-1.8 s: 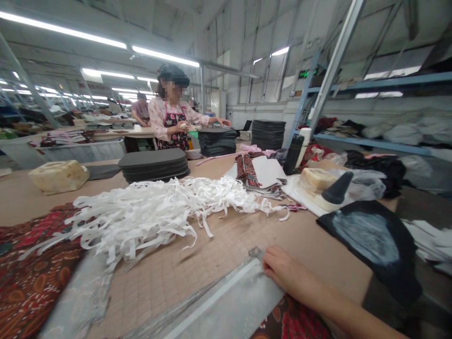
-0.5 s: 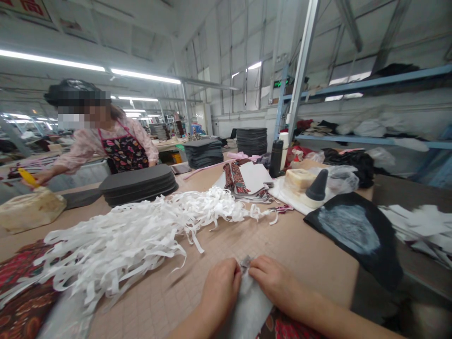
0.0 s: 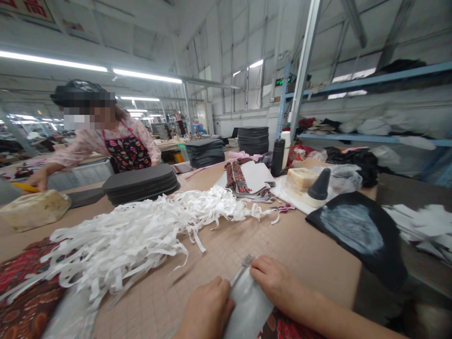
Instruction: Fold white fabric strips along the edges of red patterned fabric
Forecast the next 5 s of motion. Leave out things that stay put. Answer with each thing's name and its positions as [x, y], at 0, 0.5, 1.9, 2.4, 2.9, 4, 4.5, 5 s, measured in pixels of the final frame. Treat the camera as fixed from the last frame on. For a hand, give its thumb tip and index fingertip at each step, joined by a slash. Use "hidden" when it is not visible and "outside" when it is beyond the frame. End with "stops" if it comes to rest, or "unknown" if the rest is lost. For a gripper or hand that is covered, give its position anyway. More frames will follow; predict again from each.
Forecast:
red patterned fabric panel with grey backing: [245, 317] [229, 324] outside outside outside outside outside outside
white fabric strip: [237, 282] [219, 306] hidden hidden hidden hidden hidden hidden
left hand: [222, 302]/[226, 302] [211, 318]/[219, 311] unknown
right hand: [256, 282]/[253, 280] [255, 281]/[251, 286] [254, 295]/[239, 282] outside/[207, 336] [215, 335]/[202, 333] outside outside [235, 301]/[227, 315]

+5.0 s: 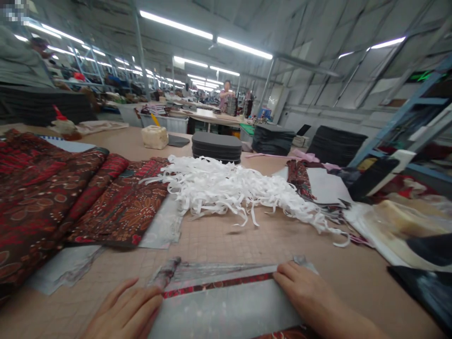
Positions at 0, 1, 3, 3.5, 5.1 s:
red patterned fabric panel with grey backing: [230, 315] [215, 314] [268, 297] [292, 303] hidden
left hand: [149, 320]/[163, 306] [144, 315]/[160, 307] [250, 284]/[256, 285] [290, 273]/[298, 267] unknown
right hand: [283, 280]/[271, 284] [183, 286]/[159, 293] [313, 273]/[296, 266] [306, 266]/[299, 265] [297, 306]/[286, 287]

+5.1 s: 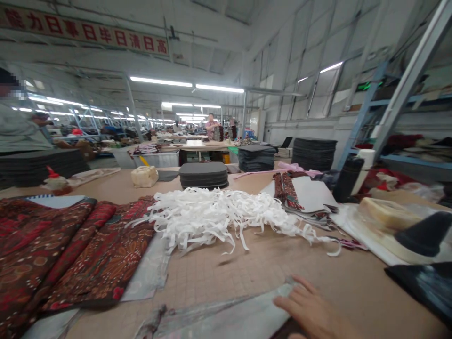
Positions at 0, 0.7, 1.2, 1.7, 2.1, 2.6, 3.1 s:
red patterned fabric panel with grey backing: [237, 324] [277, 291] stops
white fabric strip: hidden hidden [252, 202] [269, 226] [224, 267] [191, 285] [225, 276]
right hand: outside/[276, 318] [225, 202]/[227, 201] [251, 194]/[252, 200] [258, 206]/[260, 211] [247, 241]/[248, 248] [267, 284]/[267, 288] [220, 293]/[224, 287]

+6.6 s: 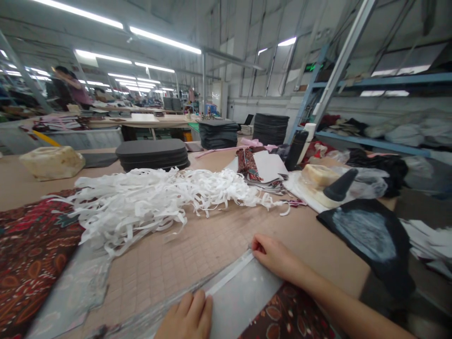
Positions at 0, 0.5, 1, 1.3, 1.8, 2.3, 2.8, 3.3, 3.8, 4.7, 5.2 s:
red patterned fabric panel with grey backing: [230, 311] [230, 311] [225, 307] [238, 300] [241, 298] [243, 297] [235, 296] [227, 307] [205, 329] outside [210, 323]
white fabric strip: [215, 287] [210, 293] [209, 291] [245, 262] hidden hidden hidden hidden hidden hidden hidden
right hand: [260, 253]/[255, 253] [250, 277]/[241, 280] [266, 255]/[264, 262] [274, 264]/[269, 269] [264, 257]/[257, 260] [259, 259]/[251, 257] [256, 257]/[250, 260] [249, 283]/[240, 275] [222, 298]/[217, 297] outside outside

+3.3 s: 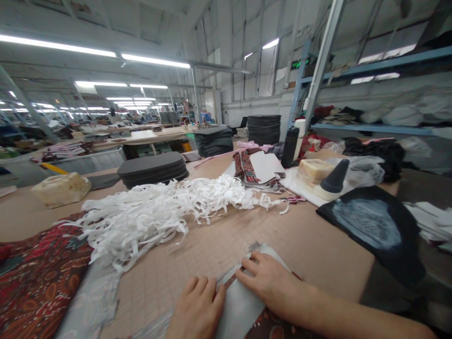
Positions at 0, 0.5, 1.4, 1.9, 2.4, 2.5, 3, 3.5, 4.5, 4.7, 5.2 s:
red patterned fabric panel with grey backing: [237, 313] outside outside outside outside outside outside outside outside outside [215, 336]
left hand: [213, 299]/[222, 289] outside/[197, 320] outside outside outside outside outside outside outside outside outside
right hand: [251, 285]/[243, 278] [225, 302]/[221, 302] outside outside outside outside outside outside outside outside outside

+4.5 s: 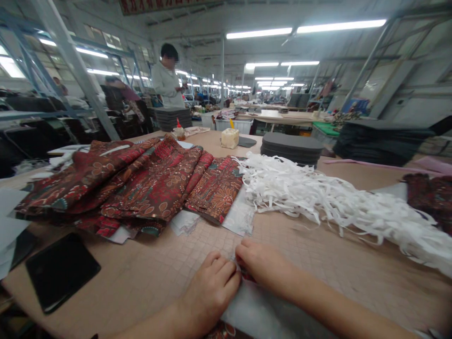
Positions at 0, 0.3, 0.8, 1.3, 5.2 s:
red patterned fabric panel with grey backing: [279, 318] [278, 319] outside outside hidden
left hand: [239, 283]/[242, 279] [242, 284]/[245, 276] [229, 282]/[245, 278] unknown
right hand: [245, 261]/[241, 263] [243, 260]/[239, 258] [265, 300]/[262, 291] outside outside

